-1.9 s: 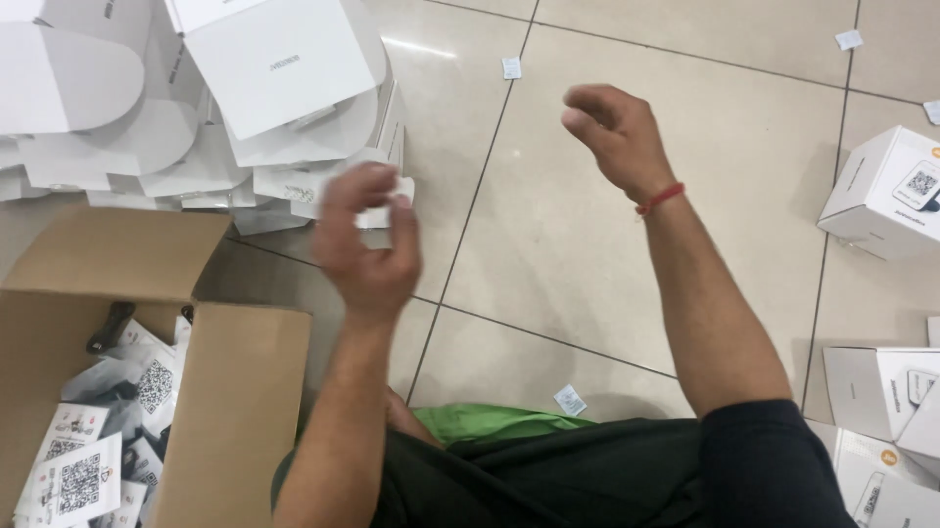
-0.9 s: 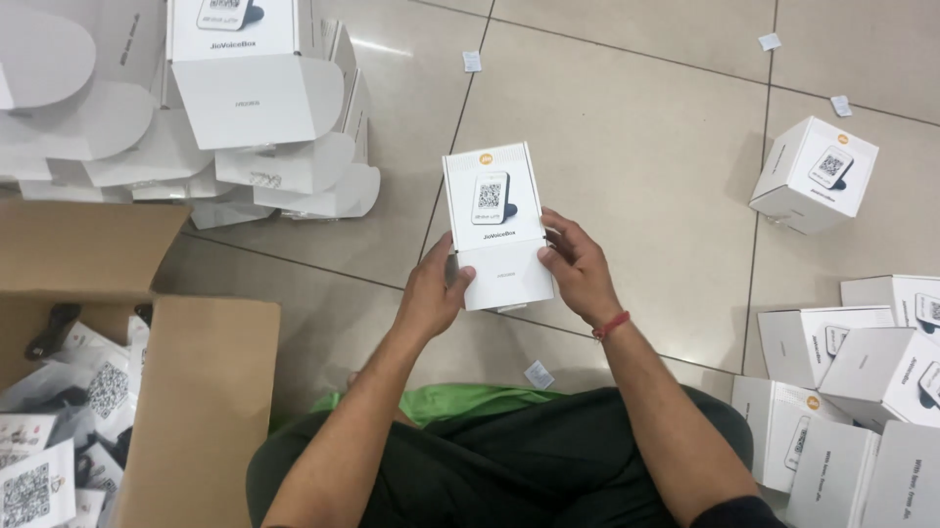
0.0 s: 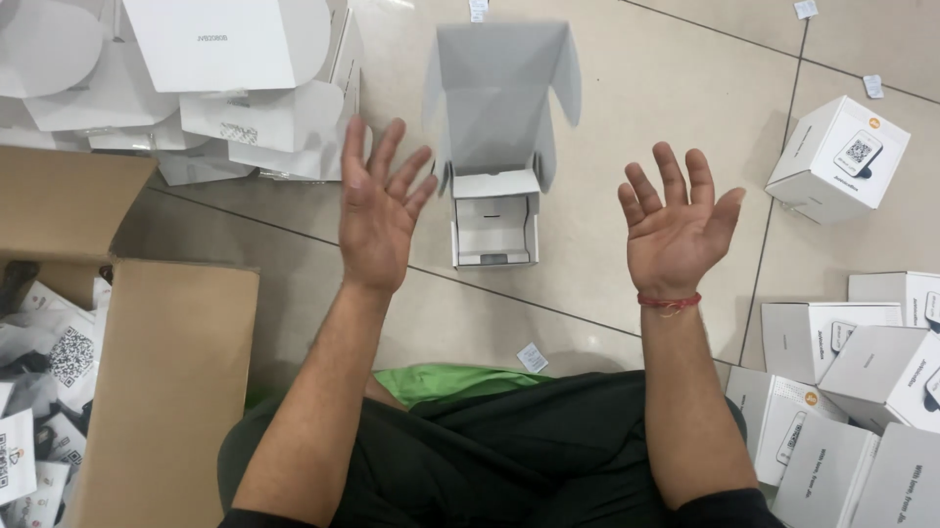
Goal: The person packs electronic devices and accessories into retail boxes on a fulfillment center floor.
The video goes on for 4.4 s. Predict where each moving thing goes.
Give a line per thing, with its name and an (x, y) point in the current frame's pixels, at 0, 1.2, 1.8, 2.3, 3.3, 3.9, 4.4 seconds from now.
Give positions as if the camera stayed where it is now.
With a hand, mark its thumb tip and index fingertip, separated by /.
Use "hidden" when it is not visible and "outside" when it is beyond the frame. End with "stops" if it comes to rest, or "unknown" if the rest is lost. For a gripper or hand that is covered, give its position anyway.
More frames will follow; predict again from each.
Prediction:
white JioVoiceBox retail box: (495, 214) (501, 235) (482, 224) stops
left hand: (374, 177)/(375, 125) (460, 278)/(459, 213) (457, 264)/(439, 188) (118, 316)/(71, 264) (41, 355)/(33, 323) outside outside
right hand: (744, 194)/(690, 153) (533, 219)/(537, 205) (517, 231)/(516, 199) (194, 275)/(179, 250) (59, 319)/(44, 321) (55, 323)/(32, 321) (65, 308)/(47, 295)

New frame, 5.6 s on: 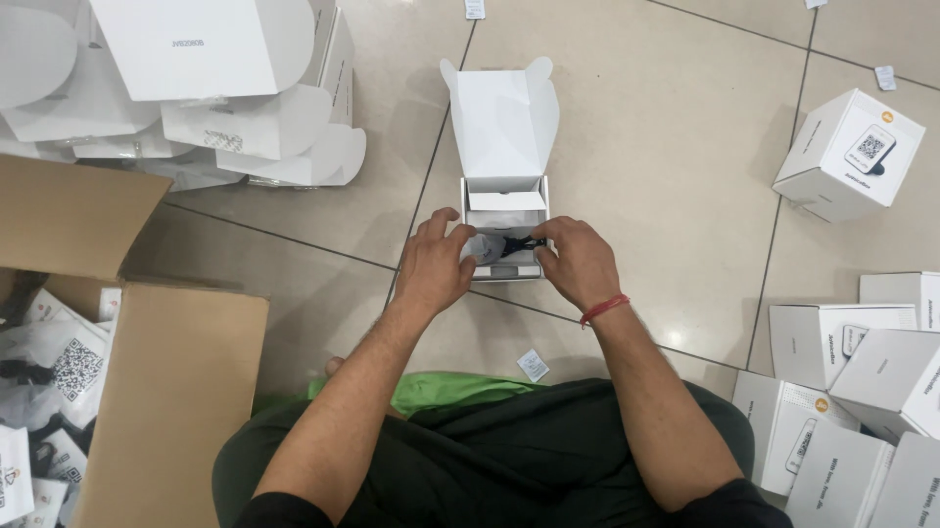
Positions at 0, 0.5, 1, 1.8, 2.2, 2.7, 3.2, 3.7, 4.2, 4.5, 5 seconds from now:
white JioVoiceBox retail box: (505, 224) (505, 224) (505, 224) (505, 224) (505, 224) (505, 224) (501, 244) (502, 253) (499, 249) (495, 244) (493, 260)
coiled black cable: (521, 243) (514, 248) (514, 251) (509, 258) (498, 266) (506, 268) (506, 268) hidden hidden hidden hidden
left hand: (471, 261)/(473, 235) (460, 272)/(465, 248) (457, 263)/(459, 245) (468, 265)/(465, 229) (472, 279)/(476, 251) (476, 262)/(467, 236) (479, 236)/(466, 209) (479, 284)/(454, 217) (476, 262)/(462, 260) (469, 245)/(460, 213) (472, 286)/(439, 210)
right hand: (540, 252)/(537, 239) (534, 261)/(529, 230) (528, 260)/(526, 246) (527, 269)/(531, 247) (527, 269)/(524, 264) (540, 246)/(543, 236) (527, 235)/(527, 223) (534, 271)/(534, 224) (521, 292)/(533, 212) (524, 290)/(529, 210) (531, 291)/(526, 210)

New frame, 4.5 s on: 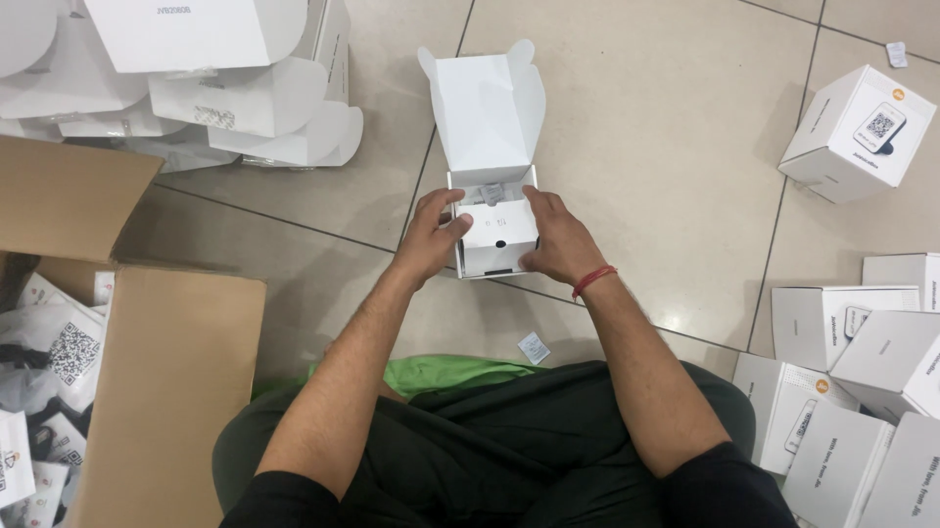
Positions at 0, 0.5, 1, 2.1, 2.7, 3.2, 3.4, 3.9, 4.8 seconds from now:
white JioVoiceBox retail box: (495, 223) (493, 239) (496, 233) (489, 237) (491, 250) (494, 241) stops
left hand: (469, 225)/(460, 193) (472, 265)/(439, 189) (465, 264)/(444, 178) (466, 254)/(442, 184) (424, 181)/(446, 180) (458, 197)/(442, 162) (464, 221)/(449, 176) (464, 214)/(468, 181) (448, 207)/(451, 183)
right hand: (524, 270)/(529, 189) (530, 270)/(526, 189) (535, 252)/(542, 173) (516, 263)/(532, 181) (552, 174)/(522, 177) (539, 186)/(556, 164) (544, 185)/(559, 164) (515, 206)/(519, 198) (517, 205)/(520, 202)

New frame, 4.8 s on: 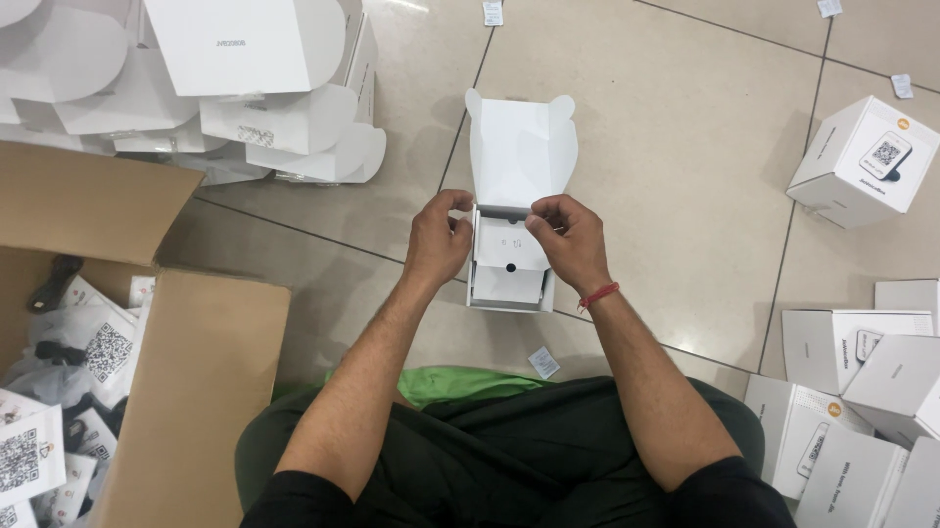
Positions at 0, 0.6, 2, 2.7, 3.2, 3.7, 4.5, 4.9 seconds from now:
white QR-code device in plastic wrap: hidden hidden (228, 173) (513, 211) (521, 218) (520, 225) (519, 252) (517, 252)
left hand: (463, 220)/(466, 197) (203, 221)/(201, 203) (220, 233)/(199, 215) (483, 230)/(486, 212) (481, 226)/(480, 214) (482, 230)/(481, 218) (480, 273)/(490, 222) (491, 279)/(493, 227)
right hand: (530, 219)/(532, 216) (297, 223)/(301, 208) (540, 248)/(536, 234) (556, 221)/(560, 205) (556, 222)/(551, 216) (557, 231)/(559, 212) (547, 271)/(552, 219) (539, 293)/(540, 222)

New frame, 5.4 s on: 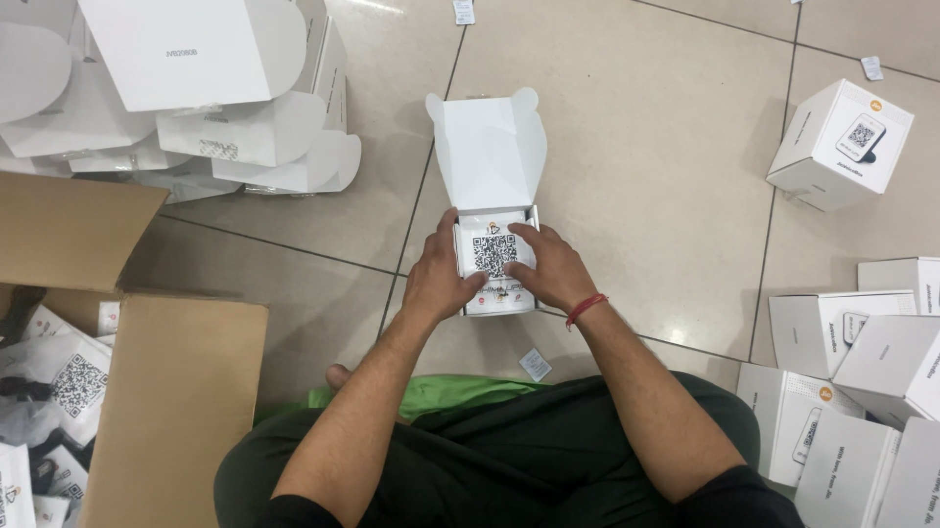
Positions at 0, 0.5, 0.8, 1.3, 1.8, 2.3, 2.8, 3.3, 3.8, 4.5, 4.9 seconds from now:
white JioVoiceBox retail box: (496, 258) (496, 258) (494, 258) (488, 241) (479, 253) (476, 255) (477, 258) (482, 249) (493, 240) (496, 250) (494, 256)
white QR-code device in plastic wrap: (493, 261) (496, 259) (495, 258) (491, 240) (482, 250) (481, 251) (479, 256) (481, 261) (486, 277) hidden hidden
left hand: (477, 280)/(454, 215) (477, 299)/(451, 213) (474, 298)/(451, 214) (478, 261)/(430, 203) (432, 208)/(437, 209) (427, 207)/(421, 191) (405, 197)/(431, 184) (443, 253)/(443, 185) (463, 264)/(456, 189) (442, 230)/(456, 208) (458, 264)/(444, 210)
right hand: (508, 276)/(510, 232) (521, 297)/(518, 220) (522, 296)/(517, 220) (504, 272)/(538, 195) (528, 231)/(521, 214) (525, 229)/(529, 189) (533, 218)/(528, 187) (518, 261)/(538, 184) (511, 255)/(526, 183) (541, 214)/(534, 200) (526, 243)/(539, 203)

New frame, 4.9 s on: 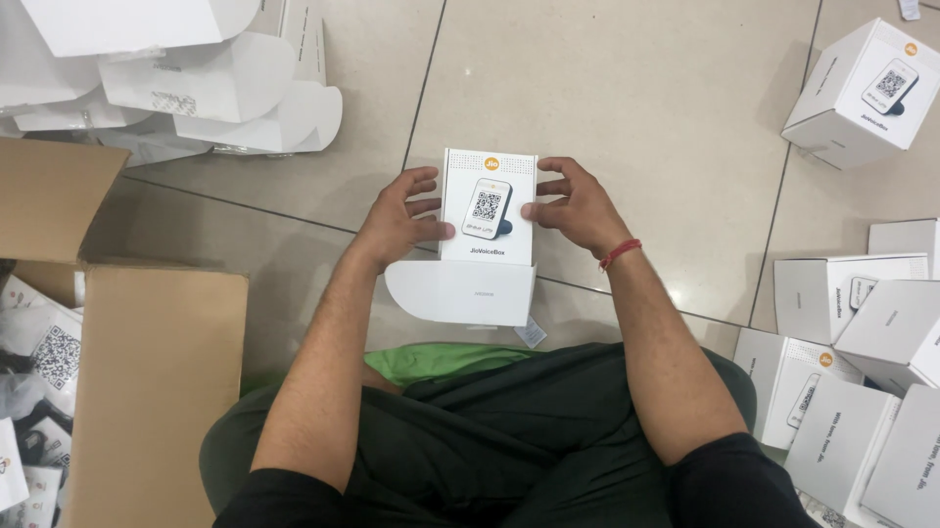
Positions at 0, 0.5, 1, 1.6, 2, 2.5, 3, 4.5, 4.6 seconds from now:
white JioVoiceBox retail box: (488, 223) (488, 206) (486, 204) (486, 203) (488, 198) (489, 183) (558, 125) (796, 73) (796, 73)
left hand: (452, 233)/(437, 174) (448, 210)/(416, 202) (459, 220)/(441, 216) (459, 220)/(437, 208) (466, 254)/(439, 203) (447, 248)/(439, 211) (448, 226)/(445, 196) (176, 36)/outside outside
right hand: (524, 210)/(540, 167) (508, 232)/(534, 183) (515, 271)/(533, 226) (511, 275)/(516, 234) (514, 270)/(522, 223) (525, 247)/(528, 219) (582, 173)/(567, 156) outside outside

